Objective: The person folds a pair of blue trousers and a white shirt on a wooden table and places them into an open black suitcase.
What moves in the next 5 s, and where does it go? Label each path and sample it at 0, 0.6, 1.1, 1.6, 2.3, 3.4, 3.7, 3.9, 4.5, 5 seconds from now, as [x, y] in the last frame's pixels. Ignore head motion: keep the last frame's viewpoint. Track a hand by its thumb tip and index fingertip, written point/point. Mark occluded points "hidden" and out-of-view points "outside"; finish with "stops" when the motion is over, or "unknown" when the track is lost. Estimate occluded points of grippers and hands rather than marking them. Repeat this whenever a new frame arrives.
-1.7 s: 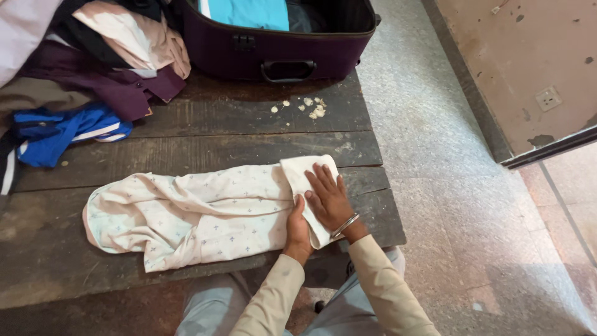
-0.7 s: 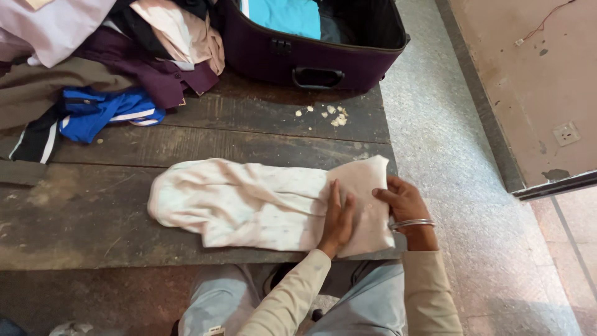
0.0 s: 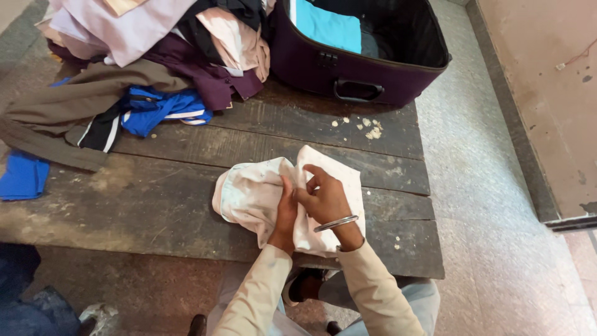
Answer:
white patterned shirt: [289, 202] [293, 205] [296, 209] [298, 212] [339, 228] [347, 212] [348, 217] [350, 228] [346, 228] [342, 228]
left hand: [282, 179]/[312, 186] [290, 194]/[282, 168] [239, 194]/[215, 182] [267, 186]/[258, 155] [324, 165]/[315, 160] [333, 174]/[322, 165] [330, 170]/[320, 161] [330, 202]/[321, 179] [325, 223]/[318, 221] [323, 201]/[313, 196]
right hand: [299, 191]/[305, 166] [293, 208]/[300, 183] [268, 276]/[270, 218] [292, 236]/[287, 211] [379, 219]/[384, 206] [377, 177]/[381, 181] [390, 182]/[395, 187] [392, 208]/[397, 212] [381, 236]/[383, 202] [372, 220]/[391, 196]

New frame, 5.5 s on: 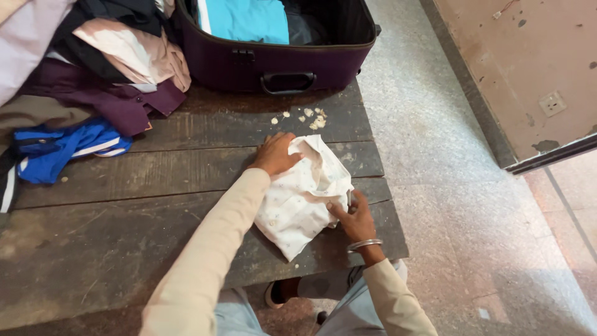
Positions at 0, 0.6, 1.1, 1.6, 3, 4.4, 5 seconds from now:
white patterned shirt: [300, 196] [296, 192] [216, 220] [207, 227] [197, 225] [205, 219] [197, 221]
left hand: [300, 158]/[292, 138] [225, 195]/[239, 195] [71, 223]/[129, 198] [64, 250]/[68, 232] [296, 158]/[282, 146] [224, 166]/[222, 154] [274, 186]/[255, 161]
right hand: [331, 205]/[347, 194] [339, 175]/[338, 171] [146, 311]/[124, 286] [232, 208]/[232, 173] [304, 199]/[305, 177] [254, 218]/[259, 182] [271, 173]/[266, 146]

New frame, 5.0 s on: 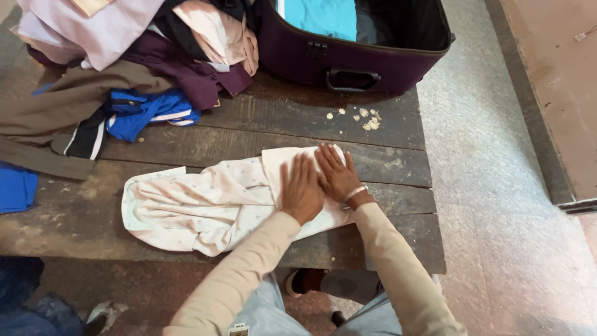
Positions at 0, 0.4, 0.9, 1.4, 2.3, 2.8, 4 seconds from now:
white patterned shirt: [244, 201] [247, 199] [306, 200] [288, 203] [295, 196] [306, 207] [318, 212]
left hand: [319, 183]/[306, 157] [322, 193]/[297, 167] [347, 185]/[330, 169] [244, 173]/[266, 170] [244, 188]/[239, 177] [246, 208]/[272, 196] [324, 159]/[311, 135]
right hand: [318, 171]/[318, 146] [345, 176]/[363, 158] [389, 177]/[384, 164] [259, 206]/[261, 171] [275, 244]/[272, 194] [270, 256]/[279, 221] [362, 180]/[367, 175]

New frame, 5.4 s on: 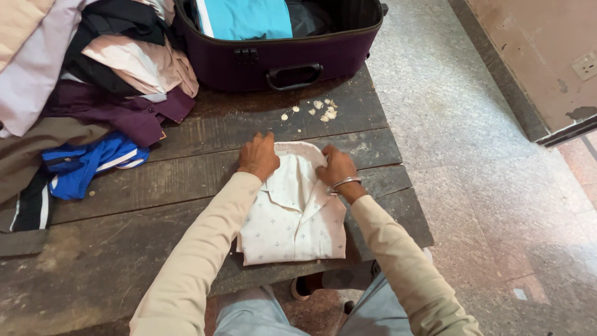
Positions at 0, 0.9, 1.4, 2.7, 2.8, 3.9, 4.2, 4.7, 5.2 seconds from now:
white patterned shirt: [293, 207] [293, 204] [293, 204] [287, 213] [287, 214] [317, 209] [333, 191] [384, 130] [373, 45]
dark purple suitcase with black lining: [280, 40] [280, 40] [280, 40] [280, 40] [280, 40] [280, 40] [280, 40] [279, 21] [269, 57]
left hand: [273, 157]/[269, 139] [271, 181]/[253, 160] [267, 176]/[257, 157] [261, 190]/[254, 195] [265, 195]/[261, 190] [307, 197]/[297, 169] [324, 190]/[331, 170] [288, 60]/[288, 54] [298, 122]/[303, 115]
right hand: [318, 170]/[324, 153] [315, 175]/[328, 159] [312, 169]/[326, 148] [311, 204]/[321, 187] [311, 202]/[320, 186] [304, 217]/[327, 178] [333, 192]/[338, 176] [390, 132]/[397, 119] [367, 33]/[388, 30]

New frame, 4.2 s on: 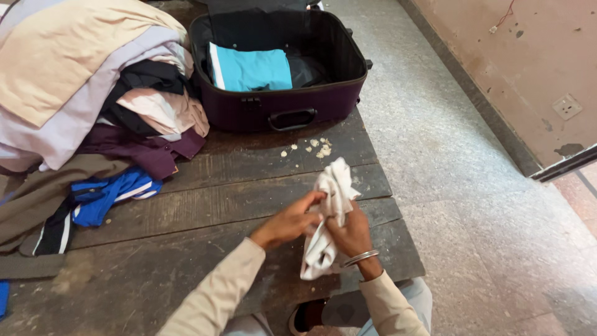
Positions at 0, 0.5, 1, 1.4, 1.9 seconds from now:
white patterned shirt: [328, 217] [373, 160] [360, 87] [324, 96] [325, 102]
dark purple suitcase with black lining: [278, 71] [279, 65] [266, 91] [262, 80] [257, 71]
left hand: [319, 215]/[326, 197] [287, 99]/[287, 94] [296, 154]/[300, 147] [304, 152]/[305, 147] [305, 141]/[304, 137]
right hand: [328, 217]/[333, 203] [377, 162]/[384, 150] [355, 77]/[373, 74] [317, 89]/[323, 83] [332, 103]/[333, 88]

